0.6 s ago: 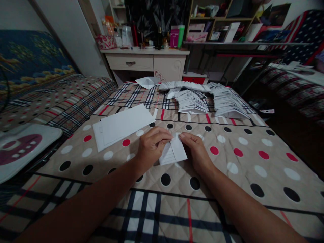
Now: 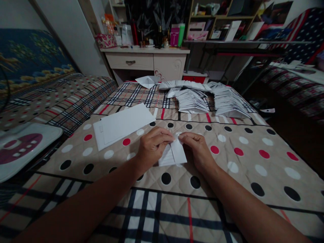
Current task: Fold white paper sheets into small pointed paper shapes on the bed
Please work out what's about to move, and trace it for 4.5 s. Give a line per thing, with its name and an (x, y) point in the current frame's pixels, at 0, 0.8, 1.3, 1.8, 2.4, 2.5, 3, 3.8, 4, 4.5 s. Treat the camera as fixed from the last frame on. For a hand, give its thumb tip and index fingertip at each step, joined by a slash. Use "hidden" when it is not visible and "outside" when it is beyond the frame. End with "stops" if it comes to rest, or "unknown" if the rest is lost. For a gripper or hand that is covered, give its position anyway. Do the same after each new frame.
small folded white paper: (174, 152) (174, 155) (173, 148) (173, 149) (178, 150) (178, 150) (173, 152) (171, 144) stops
left hand: (170, 138)/(176, 141) (177, 149)/(180, 148) (175, 142)/(174, 138) (174, 140)/(174, 140) (173, 138)/(169, 148) (173, 138)/(168, 148) (175, 139)/(168, 148) (169, 136)/(163, 143) (168, 143)/(170, 136) (167, 145)/(166, 137)
right hand: (179, 138)/(180, 143) (178, 136)/(178, 145) (180, 135)/(179, 142) (179, 135)/(178, 143) (184, 133)/(183, 141) (184, 133)/(183, 140) (176, 137)/(177, 145) (177, 138)/(176, 144) (179, 138)/(179, 141) (177, 142)/(182, 139)

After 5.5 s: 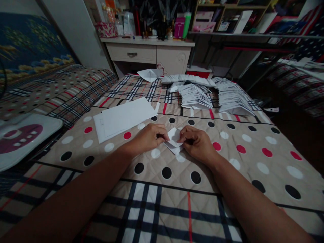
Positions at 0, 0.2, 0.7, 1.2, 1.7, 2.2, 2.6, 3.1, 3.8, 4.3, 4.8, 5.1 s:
small folded white paper: (174, 140) (174, 141) (174, 140) (174, 141) (172, 144) (170, 141) (174, 139) (175, 137) (179, 125) (183, 128) (178, 129) (174, 138)
left hand: (165, 139)/(169, 142) (164, 139)/(168, 144) (165, 139)/(170, 142) (163, 141)/(169, 146) (162, 142)/(166, 148) (170, 146)/(166, 136) (171, 144)/(163, 140) (168, 131)/(166, 136) (172, 131)/(169, 139) (172, 127)/(168, 140) (165, 121)/(166, 130) (170, 136)/(170, 129)
right hand: (186, 143)/(179, 145) (187, 146)/(178, 148) (188, 146)/(177, 145) (186, 146)/(179, 150) (186, 150)/(179, 152) (177, 149)/(179, 150) (174, 145)/(178, 131) (178, 140)/(180, 142) (179, 131)/(180, 137) (187, 130)/(192, 117) (183, 128)/(185, 133) (180, 135)/(182, 140)

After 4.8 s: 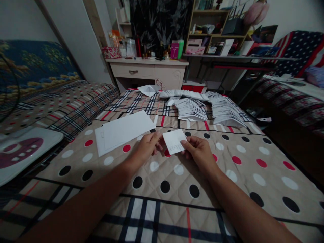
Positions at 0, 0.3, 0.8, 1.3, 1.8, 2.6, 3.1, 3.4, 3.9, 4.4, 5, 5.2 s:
small folded white paper: (175, 141) (172, 150) (171, 154) (171, 158) (171, 158) (171, 159) (169, 160) (170, 162) (170, 163) stops
left hand: (163, 134)/(164, 142) (168, 148)/(168, 141) (166, 151)/(165, 150) (162, 150)/(165, 156) (164, 151)/(166, 154) (165, 151)/(165, 155) (163, 151)/(166, 156) (167, 156)/(167, 162) stops
right hand: (180, 140)/(182, 145) (177, 147)/(179, 152) (178, 151)/(175, 151) (181, 157)/(174, 161) (179, 157)/(173, 156) (174, 162)/(171, 156) (173, 157)/(169, 158) (179, 160)/(171, 164) (178, 161)/(170, 165) (177, 158)/(169, 162) (178, 159)/(171, 165) (178, 162)/(173, 167)

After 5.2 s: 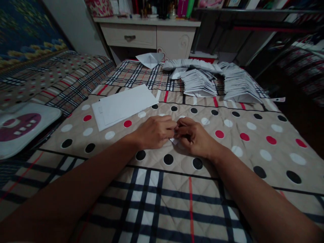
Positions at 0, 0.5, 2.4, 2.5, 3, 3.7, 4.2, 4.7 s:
small folded white paper: (174, 140) (174, 133) (165, 122) (166, 122) (176, 119) (180, 123) stops
left hand: (170, 134)/(169, 137) (172, 134)/(176, 125) (158, 102)/(165, 119) (159, 102)/(165, 119) (171, 119)/(173, 124) (176, 119)/(175, 116) (177, 118)/(173, 113) (176, 118)/(173, 113)
right hand: (182, 137)/(177, 142) (176, 136)/(180, 128) (172, 127)/(179, 143) (173, 126)/(179, 142) (184, 116)/(179, 135) (185, 122)/(176, 134) (186, 119)/(176, 130) (187, 119)/(176, 129)

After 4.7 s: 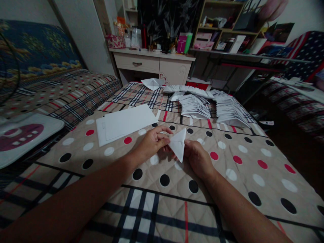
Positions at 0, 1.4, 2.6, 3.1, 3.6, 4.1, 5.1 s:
small folded white paper: (178, 144) (175, 144) (173, 141) (173, 140) (172, 140) (173, 144) (171, 145)
left hand: (174, 139)/(171, 134) (175, 150)/(173, 153) (173, 141)/(173, 140) (174, 151)/(172, 140) (176, 150)/(172, 147) (174, 143)/(174, 146) (173, 144)/(174, 147)
right hand: (183, 141)/(173, 149) (177, 143)/(178, 145) (180, 139)/(181, 134) (172, 148)/(175, 146) (172, 147)/(173, 146) (174, 145)/(177, 153) (177, 143)/(174, 144)

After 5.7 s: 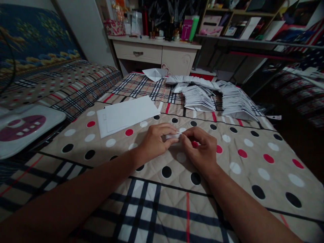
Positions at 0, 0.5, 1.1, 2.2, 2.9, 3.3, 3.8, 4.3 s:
small folded white paper: (173, 137) (171, 133) (173, 137) (176, 127) (174, 134) (181, 134) (176, 141) (182, 134)
left hand: (177, 138)/(179, 137) (177, 136)/(173, 137) (174, 124)/(162, 136) (182, 133)/(175, 133) (173, 131)/(175, 133) (178, 133)/(181, 134) (176, 137)/(174, 140) (168, 129)/(167, 131)
right hand: (182, 135)/(183, 140) (180, 136)/(181, 147) (180, 138)/(186, 152) (181, 133)/(181, 147) (180, 133)/(178, 132) (182, 136)/(182, 135) (182, 140)/(182, 141) (197, 129)/(197, 128)

